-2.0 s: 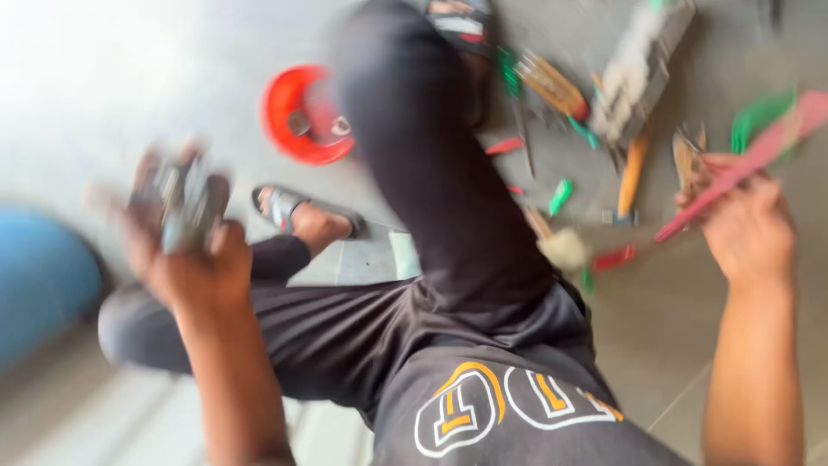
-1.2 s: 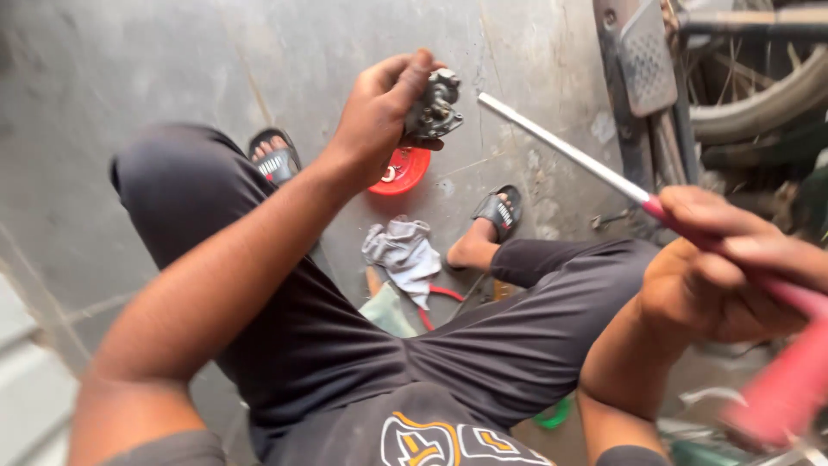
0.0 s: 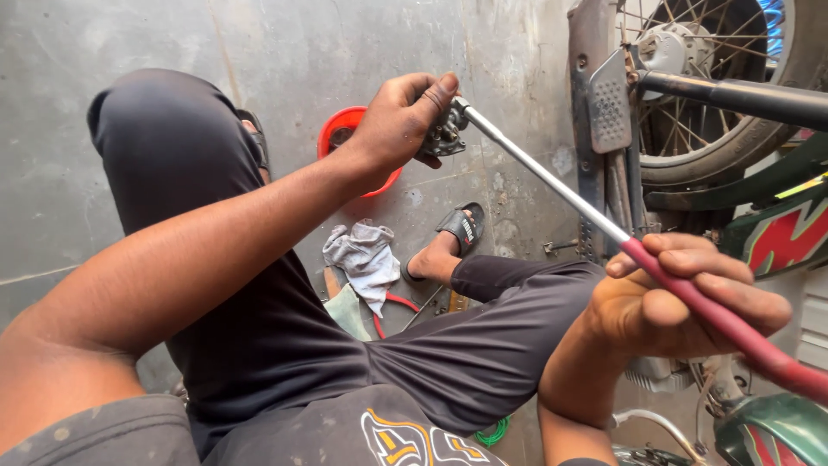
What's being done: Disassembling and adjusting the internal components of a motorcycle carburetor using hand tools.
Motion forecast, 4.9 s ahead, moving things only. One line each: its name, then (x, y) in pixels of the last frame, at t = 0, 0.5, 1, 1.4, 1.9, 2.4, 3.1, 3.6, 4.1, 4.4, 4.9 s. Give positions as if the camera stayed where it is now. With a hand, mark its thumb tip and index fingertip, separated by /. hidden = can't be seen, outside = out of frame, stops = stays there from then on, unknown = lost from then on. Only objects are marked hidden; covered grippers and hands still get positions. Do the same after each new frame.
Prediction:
grey metal carburetor: (445, 131) (443, 110) (438, 151) (446, 170) outside outside (416, 153) outside (411, 32) (421, 38) (423, 102)
red T-handle socket wrench: (627, 243) (624, 218) (585, 251) (614, 227) (623, 126) (613, 142) (602, 199) (578, 144) (561, 206) (582, 204) (594, 195)
left hand: (452, 77)/(460, 106) (445, 58)/(451, 88) (458, 105)/(452, 137) (464, 122)/(458, 157) outside outside (442, 122)/(428, 137) outside (421, 8)/outside (437, 36)/outside (440, 86)/(444, 77)
right hand: (656, 306)/(718, 277) (656, 284)/(708, 255) (750, 394)/(714, 331) (782, 293)/outside (696, 222)/(764, 194) (731, 212)/(669, 178) (758, 292)/(747, 244) (670, 178)/(644, 159) (673, 377)/(635, 316) (718, 402)/(680, 304) (712, 331)/(724, 246)

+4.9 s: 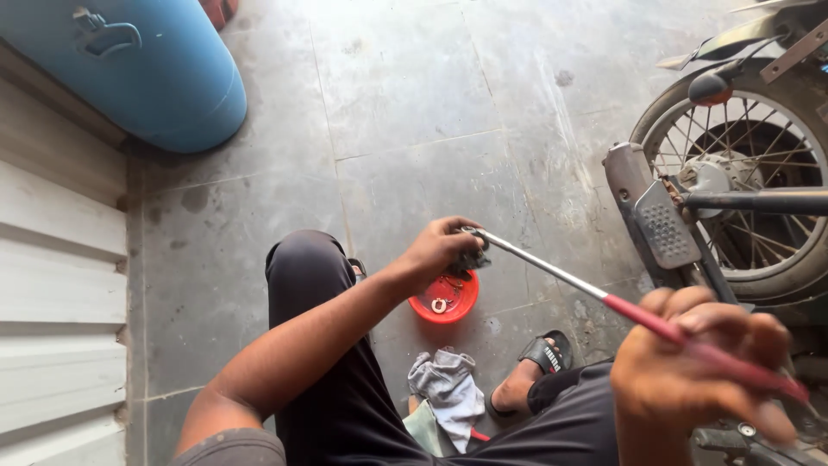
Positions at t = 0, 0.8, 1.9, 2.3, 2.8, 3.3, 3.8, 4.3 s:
grey metal carburetor: (470, 252) (421, 209) (408, 205) (418, 214) (439, 237) (427, 224) (432, 235) (435, 234)
red T-handle socket wrench: (607, 299) (557, 295) (549, 279) (575, 288) (582, 286) (571, 281) (577, 286) (578, 284)
left hand: (478, 240)/(483, 234) (411, 179)/(425, 176) (401, 174)/(414, 176) (411, 182)/(428, 187) (447, 209)/(452, 214) (424, 195)/(442, 203) (440, 211)/(450, 215) (435, 209)/(448, 219)
right hand: (777, 422)/(745, 329) (598, 356)/(663, 347) (599, 301)/(600, 310) (649, 305)/(641, 312) (662, 292)/(652, 299) (639, 289)/(625, 299) (656, 287)/(634, 305) (651, 283)/(629, 306)

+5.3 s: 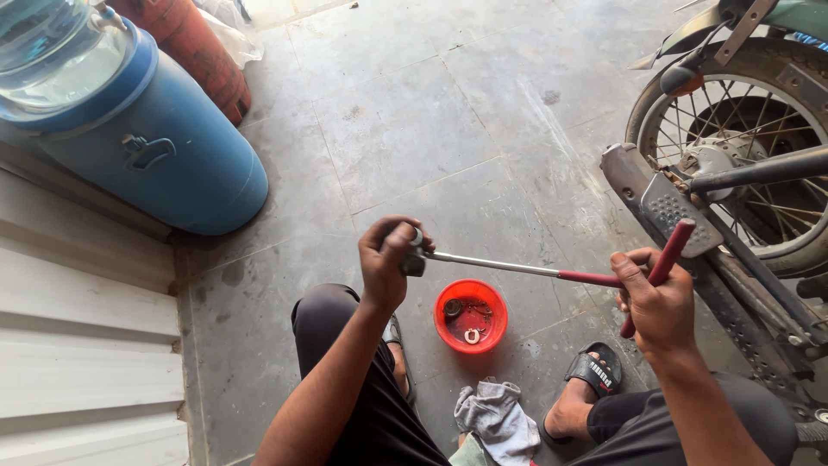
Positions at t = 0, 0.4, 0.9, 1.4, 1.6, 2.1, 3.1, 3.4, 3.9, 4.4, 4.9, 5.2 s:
grey metal carburetor: (414, 254) (400, 242) (399, 240) (419, 260) (423, 267) (435, 265) (418, 259) (453, 269) (449, 263) (480, 273) (495, 288) (494, 290)
red T-handle socket wrench: (559, 273) (547, 269) (552, 270) (548, 306) (567, 302) (578, 277) (566, 264) (592, 269) (589, 256) (604, 247) (571, 232) (569, 233)
left hand: (404, 229)/(417, 225) (386, 214)/(404, 211) (383, 205)/(404, 207) (414, 223)/(428, 236) (408, 228)/(432, 239) (422, 233)/(440, 241) (404, 226)/(423, 236) (439, 234)/(462, 245) (427, 231)/(455, 242) (450, 237)/(484, 254) (487, 256)/(508, 269) (484, 263)/(506, 270)
right hand: (618, 258)/(618, 269) (609, 256)/(600, 267) (613, 258)/(623, 260) (617, 296)/(627, 303) (655, 347)/(657, 288) (725, 309)/(722, 242) (644, 258)/(648, 251) (736, 272)/(728, 225) (700, 255)/(681, 242) (706, 243)/(692, 221) (614, 189)/(635, 179) (645, 210)/(610, 188)

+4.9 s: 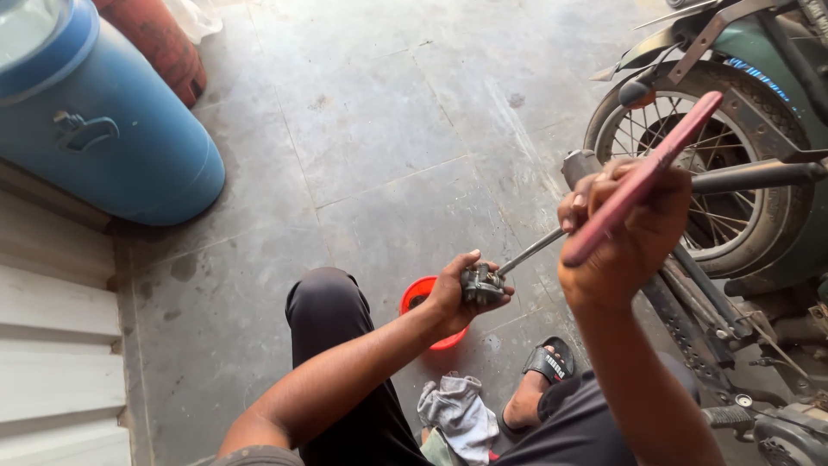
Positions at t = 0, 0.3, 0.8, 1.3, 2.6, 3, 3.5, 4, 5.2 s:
grey metal carburetor: (481, 285) (480, 286) (468, 279) (385, 230) (443, 258) (467, 282) (467, 281) (471, 285) (475, 289)
red T-handle socket wrench: (565, 229) (563, 230) (549, 216) (511, 216) (536, 204) (544, 229) (543, 224) (541, 225) (553, 232)
left hand: (475, 252)/(495, 267) (472, 259)/(493, 267) (458, 255)/(474, 260) (375, 210)/(388, 213) (433, 228)/(446, 240) (461, 248)/(472, 264) (463, 247)/(477, 266) (467, 252)/(479, 270) (472, 255)/(483, 274)
right hand: (611, 189)/(631, 181) (639, 211)/(606, 188) (675, 189)/(622, 164) (581, 195)/(572, 198) (657, 192)/(641, 154) (619, 208)/(604, 181) (620, 187)/(593, 169) (603, 194)/(576, 170) (641, 189)/(592, 200)

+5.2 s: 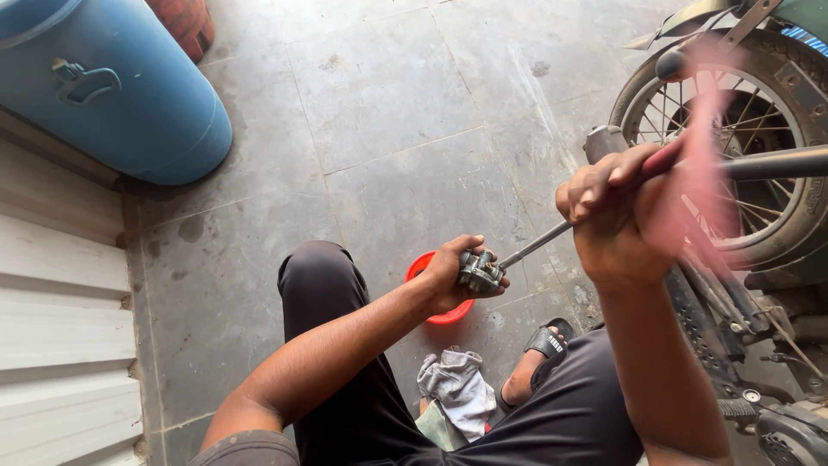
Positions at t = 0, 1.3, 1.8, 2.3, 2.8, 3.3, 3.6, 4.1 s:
grey metal carburetor: (480, 273) (479, 276) (475, 268) (455, 245) (456, 240) (459, 243) (462, 238) (469, 253)
red T-handle socket wrench: (573, 221) (586, 253) (575, 241) (617, 234) (505, 270) (515, 317) (520, 319) (526, 327)
left hand: (479, 238)/(490, 258) (478, 241)/(489, 262) (473, 241)/(484, 258) (447, 221)/(458, 230) (443, 212)/(458, 219) (446, 214)/(461, 219) (451, 210)/(466, 218) (455, 224)/(471, 229)
right hand: (677, 182)/(619, 190) (726, 217)/(697, 179) (686, 176)/(644, 187) (744, 167)/(670, 186) (498, 259)/(495, 272) (491, 353)/(495, 342) (499, 360)/(499, 346) (494, 265)/(496, 250)

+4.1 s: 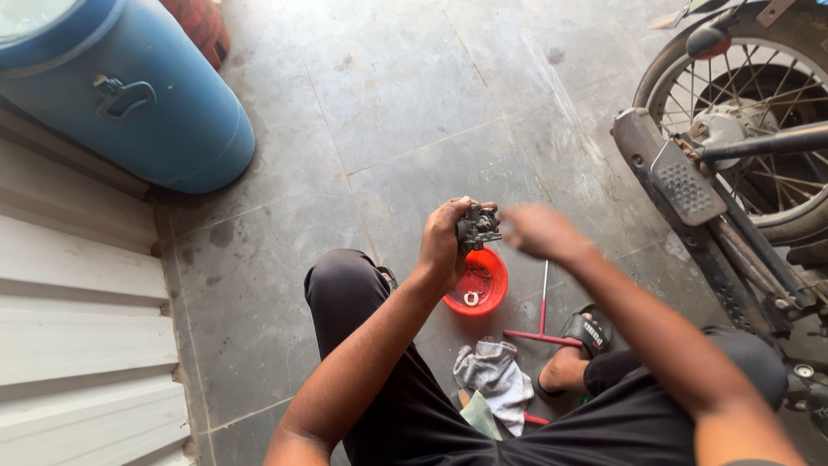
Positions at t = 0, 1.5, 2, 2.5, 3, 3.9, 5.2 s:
grey metal carburetor: (477, 228) (479, 268) (476, 273) (484, 283) (492, 294) (480, 287) (488, 306)
left hand: (461, 199)/(477, 203) (462, 242)/(485, 244) (464, 248)/(488, 258) (469, 256)/(492, 269) (477, 268)/(505, 275) (467, 258)/(489, 277) (504, 328)/(508, 279)
right hand: (502, 239)/(504, 223) (545, 248)/(545, 245) (555, 272)/(556, 265) (521, 288)/(513, 267) (523, 306)/(513, 289) (514, 314)/(504, 293) (529, 306)/(524, 291)

